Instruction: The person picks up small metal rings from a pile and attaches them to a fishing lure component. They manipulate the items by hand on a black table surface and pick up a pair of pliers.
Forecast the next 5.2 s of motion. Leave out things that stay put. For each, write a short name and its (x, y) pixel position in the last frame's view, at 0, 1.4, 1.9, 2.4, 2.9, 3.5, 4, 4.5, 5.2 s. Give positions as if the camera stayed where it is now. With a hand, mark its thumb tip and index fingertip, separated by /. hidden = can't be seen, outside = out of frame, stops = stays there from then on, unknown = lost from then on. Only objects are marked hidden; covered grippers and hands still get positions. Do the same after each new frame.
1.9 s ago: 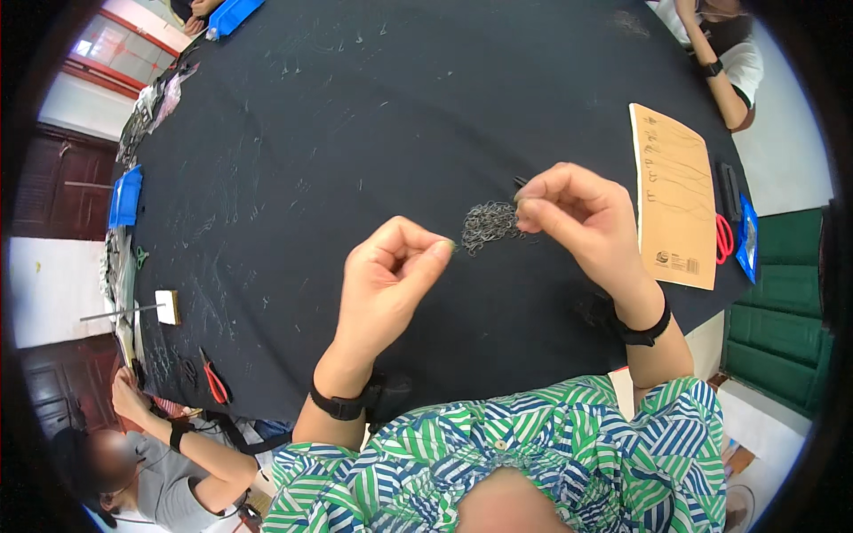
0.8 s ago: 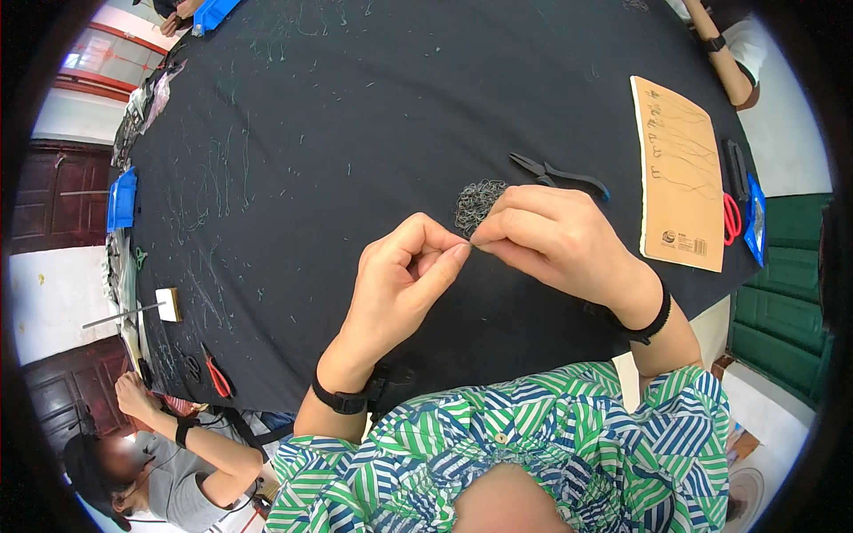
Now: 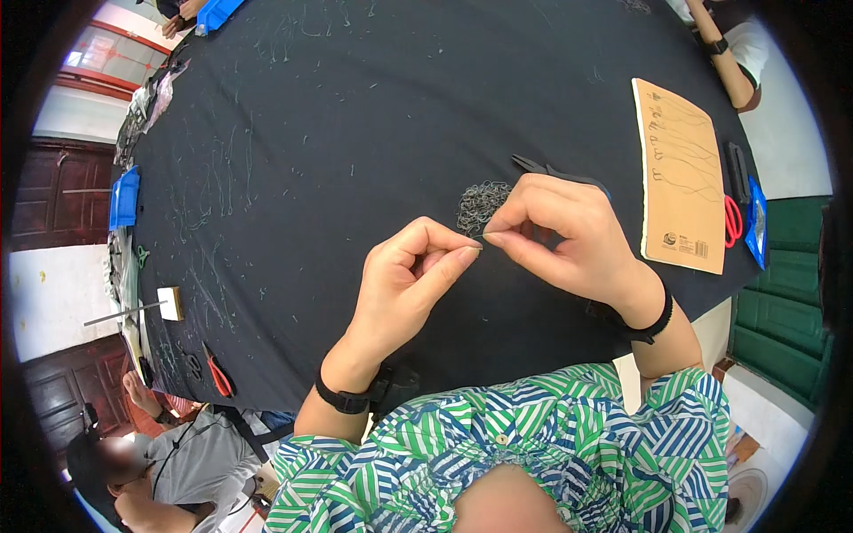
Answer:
right hand: (503, 236)/(506, 232) (504, 246)/(508, 237) (505, 249)/(506, 238) (494, 255)/(498, 238) (497, 250)/(506, 241) (494, 243)/(487, 228) (492, 262)/(487, 240) (490, 257)/(483, 242) (492, 251)/(494, 241)

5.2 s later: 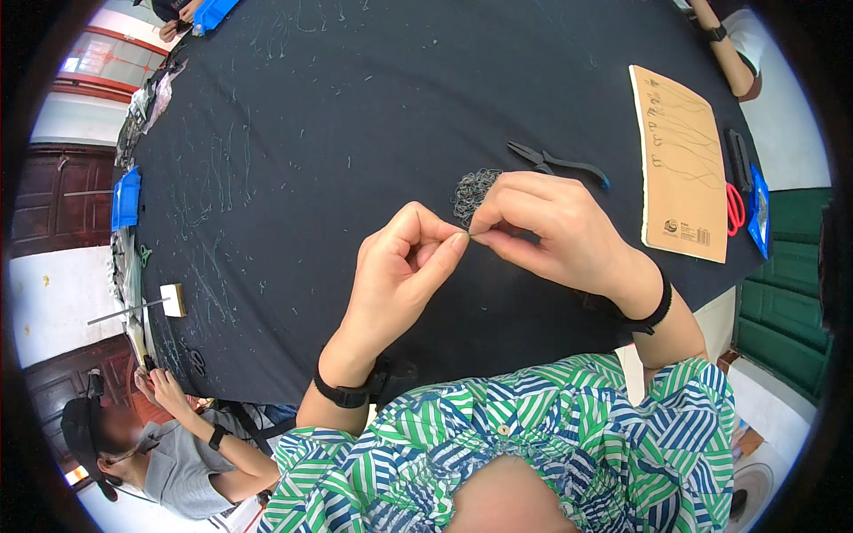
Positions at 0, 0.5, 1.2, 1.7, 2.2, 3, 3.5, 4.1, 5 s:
small metal fishing hook: (467, 233) (466, 240) (452, 235) (439, 222) (463, 248) (454, 233) (464, 233) (445, 217) (454, 226)
thin green fishing line: (471, 236) (471, 241) (454, 239) (446, 235) (459, 237) (455, 234) (461, 228) (447, 232) (457, 231)
left hand: (459, 239)/(450, 245) (458, 247)/(446, 252) (446, 239)/(435, 246) (433, 228)/(418, 236) (454, 255)/(438, 257) (449, 240)/(434, 242) (456, 243)/(440, 246) (436, 227)/(427, 229) (444, 233)/(440, 232)
right hand: (487, 239)/(489, 228) (490, 246)/(491, 234) (467, 248)/(476, 245) (472, 251)/(475, 243) (468, 230)/(474, 225) (477, 240)/(475, 227) (468, 222)/(477, 221) (469, 251)/(469, 243) (463, 240)/(471, 239)

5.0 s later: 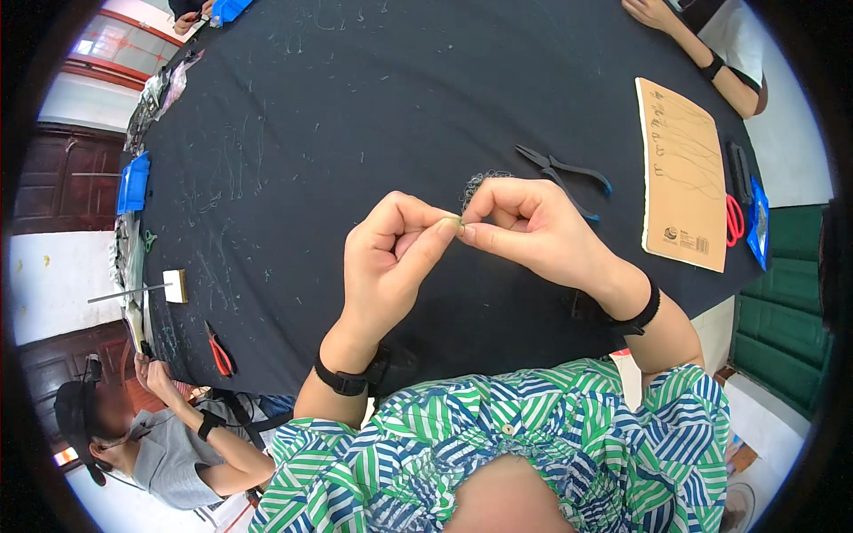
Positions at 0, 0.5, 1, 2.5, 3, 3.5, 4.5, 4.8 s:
small metal fishing hook: (458, 221) (443, 203) (448, 205) (456, 209) (450, 207) (447, 205) (440, 202) (447, 208)
thin green fishing line: (461, 227) (447, 213) (454, 217) (463, 213) (458, 212) (461, 214) (449, 198) (453, 213)
left hand: (449, 227)/(445, 226) (432, 206)/(439, 206) (434, 205)/(440, 213) (443, 207)/(453, 214) (437, 201)/(444, 218) unknown
right hand: (467, 234)/(475, 235) (476, 224)/(472, 190) (473, 234)/(479, 225) (479, 221)/(487, 217) (477, 222)/(483, 216) (479, 221)/(489, 211) (468, 227)/(477, 209) (463, 229)/(457, 227)

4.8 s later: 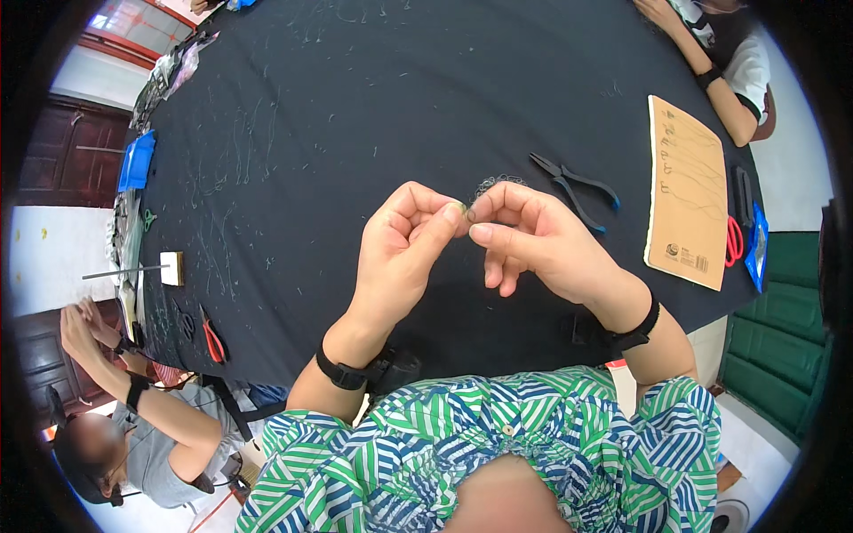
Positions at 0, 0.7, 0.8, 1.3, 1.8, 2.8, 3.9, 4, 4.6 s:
small metal fishing hook: (462, 208) (460, 202) (460, 203) (461, 203) (478, 218) (474, 215) (480, 220) (480, 222) (467, 209)
left hand: (454, 209)/(455, 213) (449, 210)/(452, 211) (449, 210)/(452, 213) (453, 207)/(453, 209) (467, 225)/(462, 229) (463, 221)/(459, 216) (471, 229)/(463, 225) (471, 230)/(463, 226) (460, 220)/(454, 217)
right hand: (478, 230)/(470, 227) (479, 241)/(484, 233) (478, 240)/(481, 234) (487, 232)/(493, 229) (495, 220)/(498, 211) (495, 229)/(495, 223) (495, 219)/(493, 212) (495, 216)/(494, 210) (485, 248)/(497, 247)

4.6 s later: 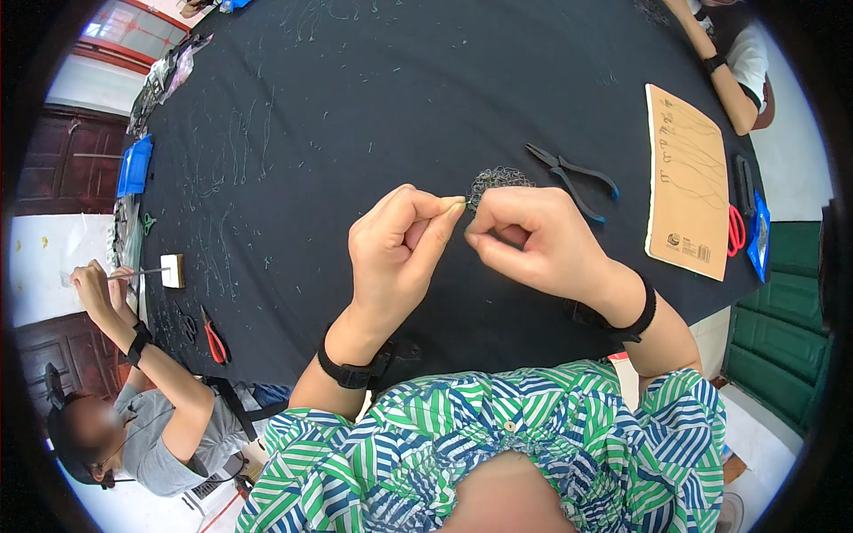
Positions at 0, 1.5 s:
small metal fishing hook: (464, 201) (416, 178)
thin green fishing line: (468, 213) (432, 233)
left hand: (457, 213)/(451, 210) (398, 179)/(405, 183)
right hand: (482, 241)/(495, 240) (472, 299)/(472, 295)

